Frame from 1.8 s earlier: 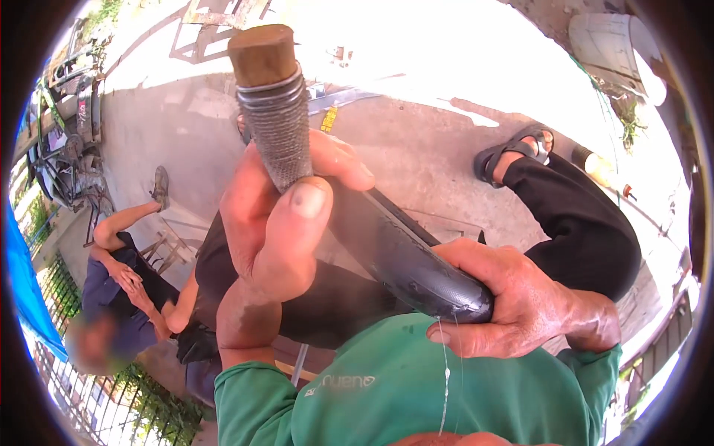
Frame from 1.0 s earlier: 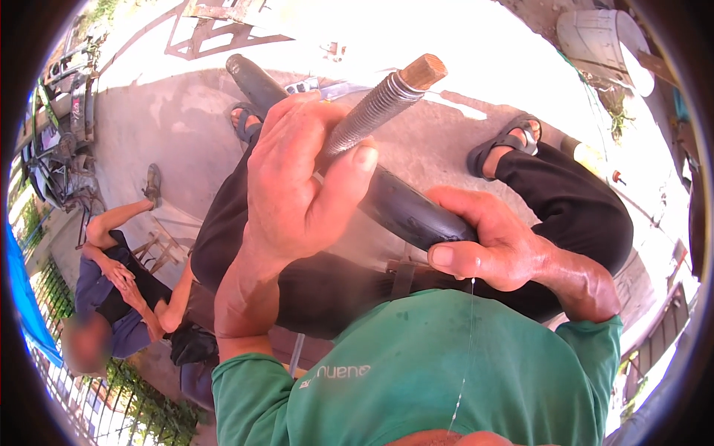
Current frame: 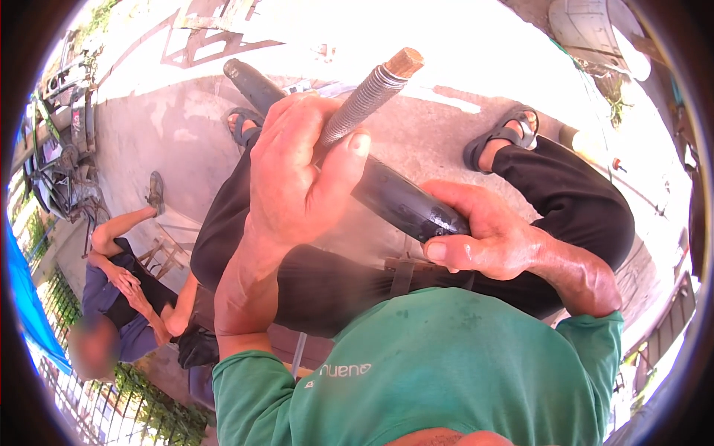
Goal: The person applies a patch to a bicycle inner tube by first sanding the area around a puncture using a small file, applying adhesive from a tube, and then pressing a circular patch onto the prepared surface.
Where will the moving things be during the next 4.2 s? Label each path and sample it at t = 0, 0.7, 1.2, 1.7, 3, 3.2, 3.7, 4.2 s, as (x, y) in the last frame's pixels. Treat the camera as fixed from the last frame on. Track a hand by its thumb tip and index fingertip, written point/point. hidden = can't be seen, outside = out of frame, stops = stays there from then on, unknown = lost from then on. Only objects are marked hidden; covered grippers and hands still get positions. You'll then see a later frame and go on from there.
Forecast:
black bicycle inner tube: (379, 190) (384, 190) (382, 192) (384, 190) (379, 93) (366, 95) (348, 116) (367, 84)
round metal file with wooden core: (357, 108) (353, 106) (354, 108) (353, 106) (234, 189) (272, 221) (262, 303) (316, 262)
left hand: (351, 136)/(342, 117) (356, 137)/(345, 127) (355, 139)/(346, 131) (356, 135)/(345, 126) (314, 198)/(325, 132) (313, 286)/(435, 234) (294, 386)/(448, 334) (389, 253)/(402, 152)
right hand: (427, 250)/(416, 234) (437, 245)/(411, 231) (437, 243)/(408, 228) (437, 201)/(413, 232) (429, 226)/(412, 185) (427, 230)/(413, 181) (430, 278)/(405, 191) (429, 226)/(410, 167)

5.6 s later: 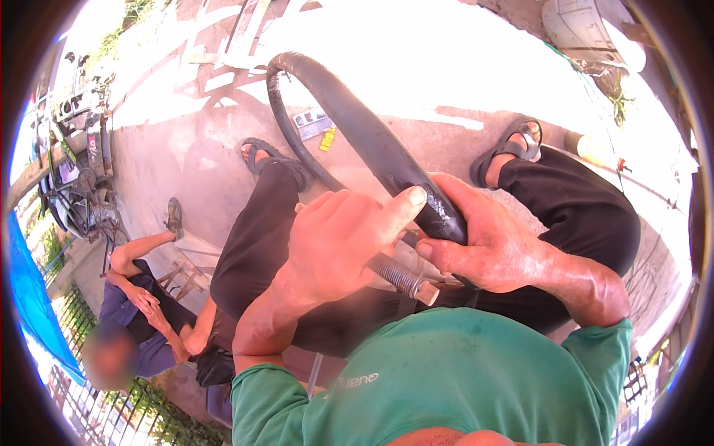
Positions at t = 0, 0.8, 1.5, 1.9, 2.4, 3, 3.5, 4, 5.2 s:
black bicycle inner tube: (366, 132) (367, 133) (296, 113) (398, 222) (393, 219) (430, 222) (465, 220) (466, 210) (489, 207)
round metal file with wooden core: (390, 272) (384, 268) (494, 177) (441, 108) (425, 90) (436, 95) (455, 89) (453, 80) (406, 112)
left hand: (386, 224)/(412, 187) (394, 236)/(413, 188) (445, 132)/(456, 87) (413, 98)/(418, 66) (400, 103)/(401, 70) (450, 112)/(443, 91) (494, 107)/(476, 95) (502, 97)/(483, 80) (491, 123)/(494, 76)
right hand: (428, 251)/(411, 196) (423, 249)/(411, 207) (401, 259)/(382, 218) (405, 265)/(377, 223) (418, 276)/(387, 227) (464, 285)/(428, 244) (492, 289)/(459, 248) (491, 274)/(454, 228) (517, 275)/(486, 230)

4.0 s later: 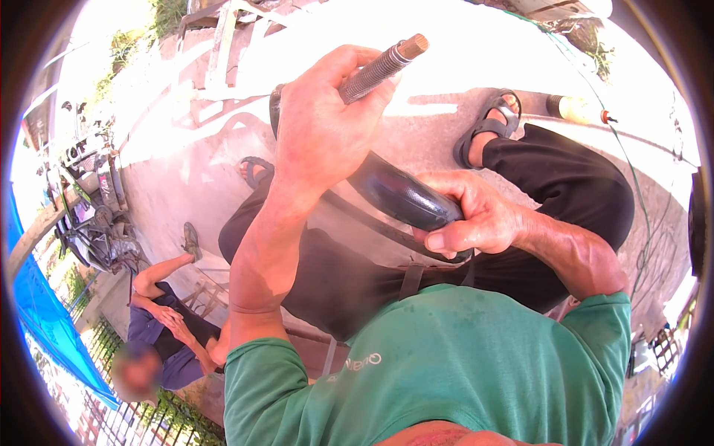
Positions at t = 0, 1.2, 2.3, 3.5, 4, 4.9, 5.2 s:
black bicycle inner tube: (385, 187) (397, 180) (432, 134) hidden outside outside outside
round metal file with wooden core: (374, 74) (539, 214) (235, 231) hidden (360, 4) outside outside
left hand: (395, 77)/(383, 67) (373, 105)/(363, 64) (262, 124)/(264, 127) (331, 61)/(321, 64) (363, 48)/(358, 44) outside outside
right hand: (429, 245)/(387, 207) (446, 242)/(404, 202) (473, 227)/(427, 173) unknown

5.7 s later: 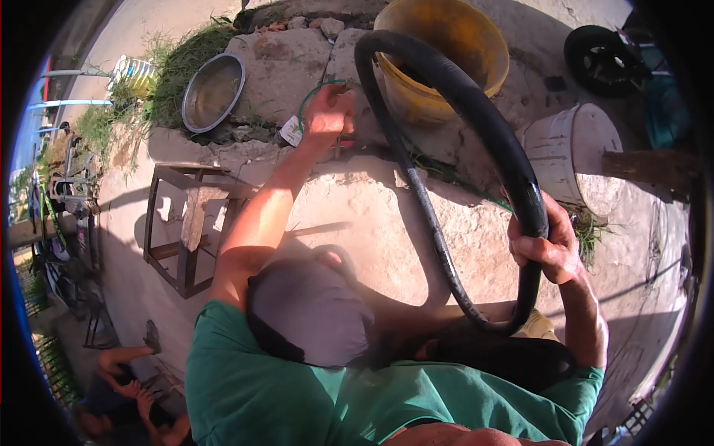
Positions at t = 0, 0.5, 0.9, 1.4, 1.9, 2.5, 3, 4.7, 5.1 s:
black bicycle inner tube: (480, 111) (454, 117) (440, 115) (439, 107) (441, 110) (425, 116) (424, 115) (449, 142) (465, 131)
red air inflator with gauge and hose: (346, 139) (380, 140) (385, 143) (386, 145) (384, 144) (380, 141) (373, 133) hidden (369, 144)
left hand: (353, 95)/(351, 97) (376, 86)/(380, 99) (369, 86)/(377, 95) (368, 89)/(377, 97) (367, 84)/(377, 93) (359, 78)/(369, 87) (358, 75)/(365, 84) (377, 149)/(378, 142) (370, 146)/(371, 138)
right hand: (523, 248)/(510, 201) (493, 257)/(486, 217) (486, 255)/(481, 222) (487, 252)/(482, 217) (487, 256)/(482, 223) (478, 259)/(470, 225) (478, 262)/(471, 230) (479, 237)/(464, 198) (494, 234)/(481, 200)

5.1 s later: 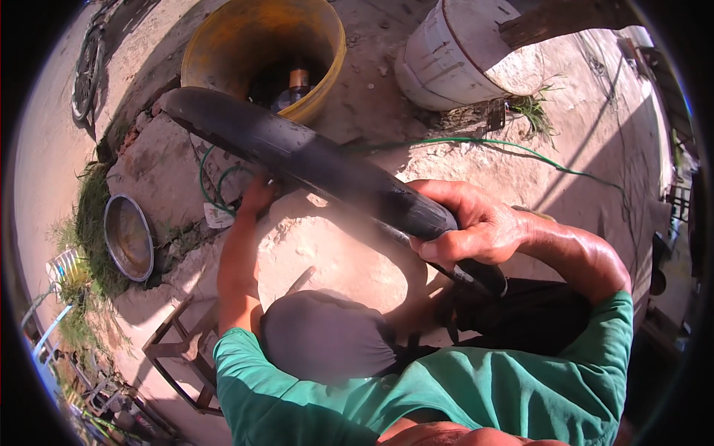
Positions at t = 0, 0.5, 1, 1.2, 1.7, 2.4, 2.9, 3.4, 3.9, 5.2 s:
black bicycle inner tube: (324, 165) (333, 126) (349, 142) (346, 143) (341, 163) (347, 118) (335, 118) (391, 35) (359, 55) (358, 89)
red air inflator with gauge and hose: (274, 178) (248, 162) (246, 190) (245, 203) (250, 228) (297, 250) (324, 321) stops
left hand: (277, 178)/(273, 169) (250, 172)/(244, 174) (242, 188)/(231, 192) (240, 198)/(229, 202) (243, 209)/(231, 217) (286, 227)/(273, 223) (269, 220)/(247, 196) (216, 128)/(198, 107) (276, 154)/(263, 143) (296, 185)/(290, 175)
right hand: (427, 257)/(392, 223) (459, 254)/(423, 215) (460, 267)/(429, 227) (460, 268)/(406, 222) (454, 279)/(416, 237) (494, 263)/(458, 221) (516, 255)/(484, 219) (529, 231)/(477, 143) (338, 203)/(324, 178) (336, 215)/(335, 213)

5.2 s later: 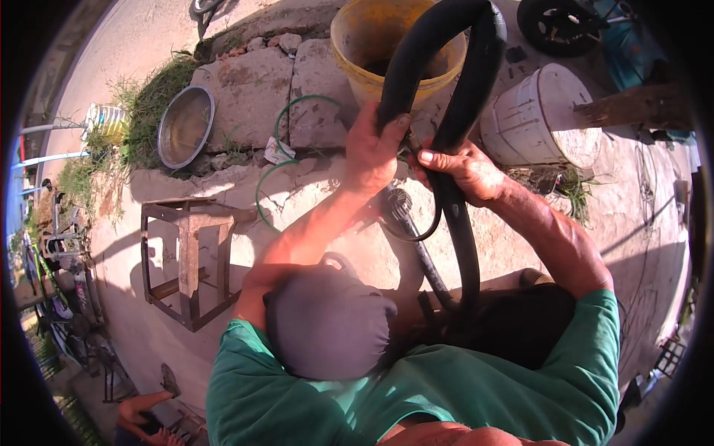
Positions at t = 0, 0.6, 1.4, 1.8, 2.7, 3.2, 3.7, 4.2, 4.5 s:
black bicycle inner tube: (474, 78) (480, 77) (435, 102) (426, 122) (417, 120) (417, 123) (411, 123) stops
red air inflator with gauge and hose: (394, 203) (394, 203) (383, 188) (380, 191) stops
left hand: (403, 116)/(398, 112) (379, 103)/(364, 87) (366, 210)/(357, 191) (364, 208)/(360, 199) (366, 204)/(365, 199) (364, 204)/(365, 201) stops
right hand: (419, 153)/(414, 158) (426, 163)/(415, 150) (456, 197)/(444, 175) (462, 239)/(437, 212) (460, 244)/(436, 210) (460, 243)/(442, 213) (465, 248)/(449, 216) (466, 245)/(449, 214) (466, 244)/(446, 207)

